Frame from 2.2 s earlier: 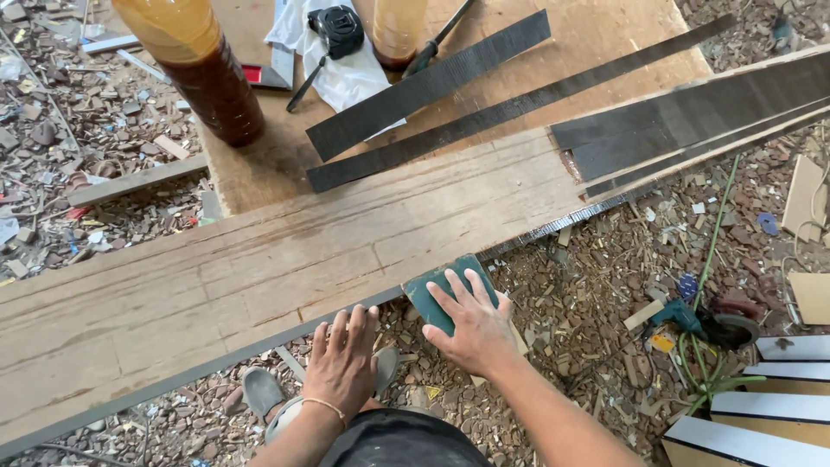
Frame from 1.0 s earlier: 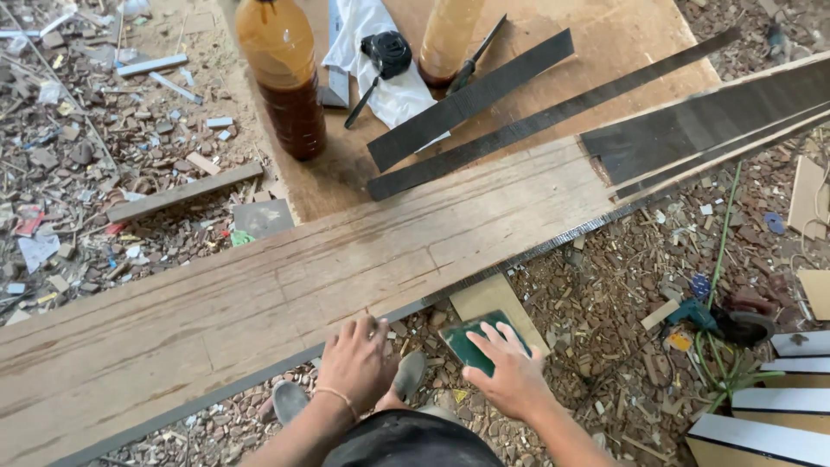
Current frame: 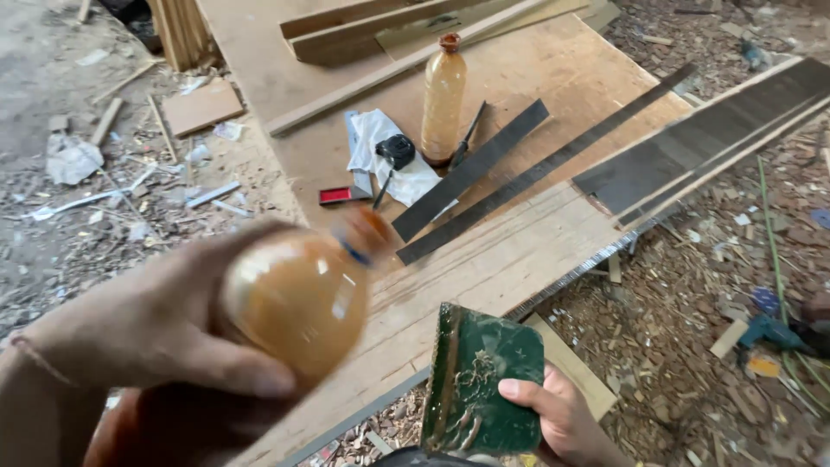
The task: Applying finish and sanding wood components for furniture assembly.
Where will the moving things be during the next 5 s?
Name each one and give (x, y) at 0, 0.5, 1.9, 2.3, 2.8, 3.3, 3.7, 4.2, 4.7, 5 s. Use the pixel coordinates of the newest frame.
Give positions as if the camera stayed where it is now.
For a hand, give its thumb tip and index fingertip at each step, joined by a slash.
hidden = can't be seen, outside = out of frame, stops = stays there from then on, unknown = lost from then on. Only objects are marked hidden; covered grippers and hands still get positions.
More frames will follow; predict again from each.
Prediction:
green flat glue spreader: (484, 380) (455, 407) (566, 344) (604, 307) (621, 340) (570, 402) (493, 367) (500, 356) (478, 378) (479, 373)
amber plastic bottle of brown glue with blue neck ring: (259, 331) (294, 416) (315, 390) (341, 375) (332, 219) (341, 197) (350, 195) stops
left hand: (281, 356)/(302, 243) outside/(312, 332) (362, 432)/(369, 310) (386, 408)/(397, 291) (364, 235)/(334, 176) (360, 215)/(313, 185) (400, 409)/(400, 392) (389, 424)/(402, 397) (390, 430)/(401, 398) (391, 432)/(401, 399)
right hand: (510, 382)/(491, 353) (484, 432)/(455, 379) (562, 359)/(564, 301) (589, 334)/(606, 265) (700, 355)/(623, 299) (568, 429)/(555, 374) (479, 413)/(476, 362) (491, 398)/(483, 351) (464, 424)/(460, 373) (465, 418)/(459, 369)

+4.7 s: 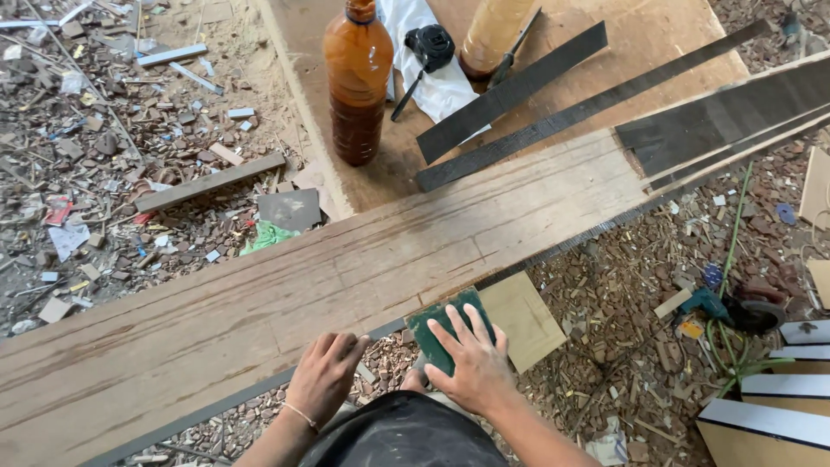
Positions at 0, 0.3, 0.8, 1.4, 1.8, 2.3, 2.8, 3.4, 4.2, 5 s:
green flat glue spreader: (450, 330) (452, 325) (429, 341) (411, 355) (400, 354) (364, 377) (368, 372) (340, 391) (299, 403) (256, 429)
left hand: (349, 367)/(365, 337) (349, 369)/(365, 339) (341, 379)/(355, 345) (326, 385)/(341, 352) (311, 388)/(327, 355) (293, 398)/(310, 366) (266, 414)/(271, 383) (204, 432)/(216, 403) (171, 456)/(189, 421) (140, 459)/(113, 413)
right hand: (428, 373)/(433, 322) (430, 367)/(432, 317) (405, 386)/(411, 334) (391, 400)/(397, 348) (375, 400)/(383, 345) (341, 424)/(351, 367) (339, 419)/(350, 363) (309, 438)/(323, 381) (269, 455)/(284, 394) outside/(242, 419)

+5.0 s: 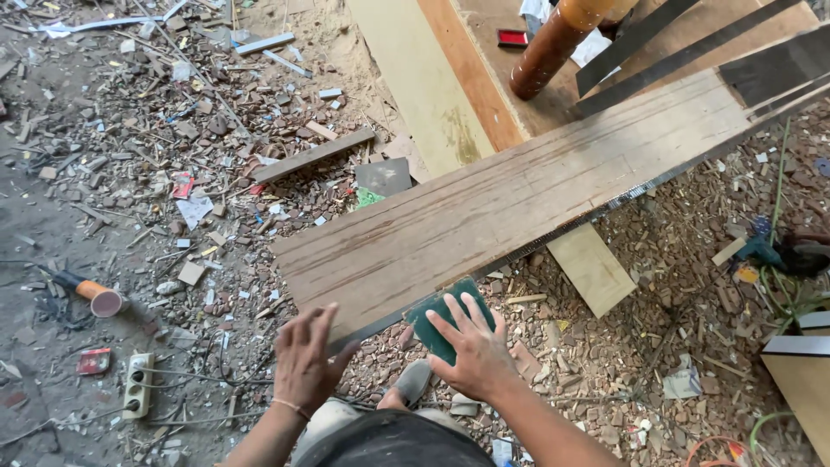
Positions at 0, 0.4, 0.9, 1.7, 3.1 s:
green flat glue spreader: (449, 319) (447, 319) (436, 338) (416, 359) (378, 385)
left hand: (355, 347)/(335, 308) (341, 350)/(333, 356) (343, 353)/(345, 352) (339, 356)/(342, 350) (323, 353)/(340, 354)
right hand: (433, 360)/(434, 313) (426, 360)/(429, 313) (418, 381)/(420, 332) (393, 401)/(398, 352) (354, 429)/(363, 379)

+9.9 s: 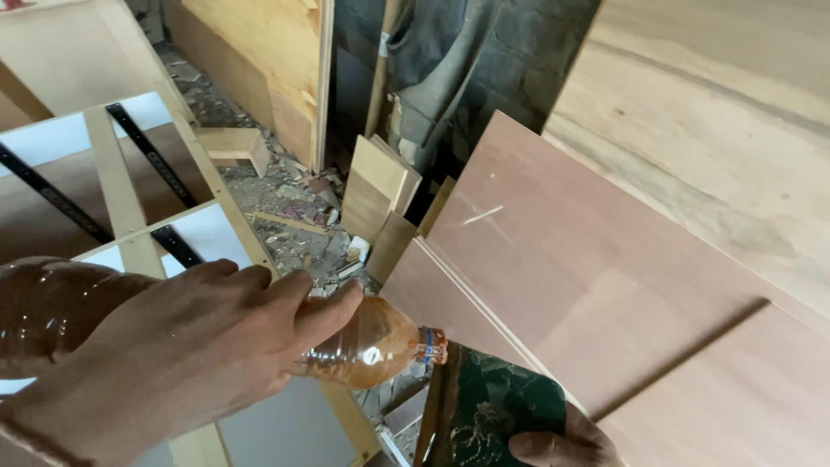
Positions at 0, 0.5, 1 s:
green flat glue spreader: (495, 409) (465, 357) (378, 247)
amber plastic bottle of brown glue with blue neck ring: (279, 337) (250, 396) (232, 410)
left hand: (276, 372)/(329, 289) (257, 439)/(261, 336) (262, 450)/(214, 360)
right hand: (523, 441)/(506, 391) (499, 363)/(473, 333) (399, 256)/(383, 221)

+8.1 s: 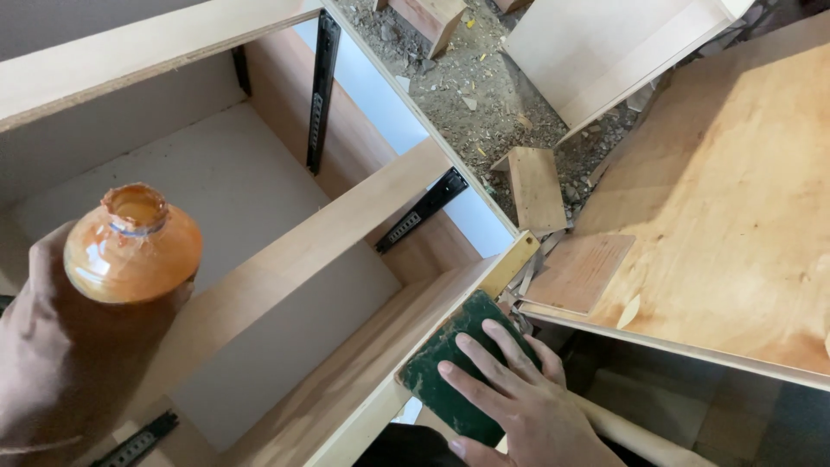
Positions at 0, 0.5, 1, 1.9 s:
green flat glue spreader: (467, 370) (455, 382) (474, 405) (397, 394)
right hand: (457, 442)/(450, 367) (456, 448)/(441, 374) outside/(455, 398) (401, 461)/(384, 388)

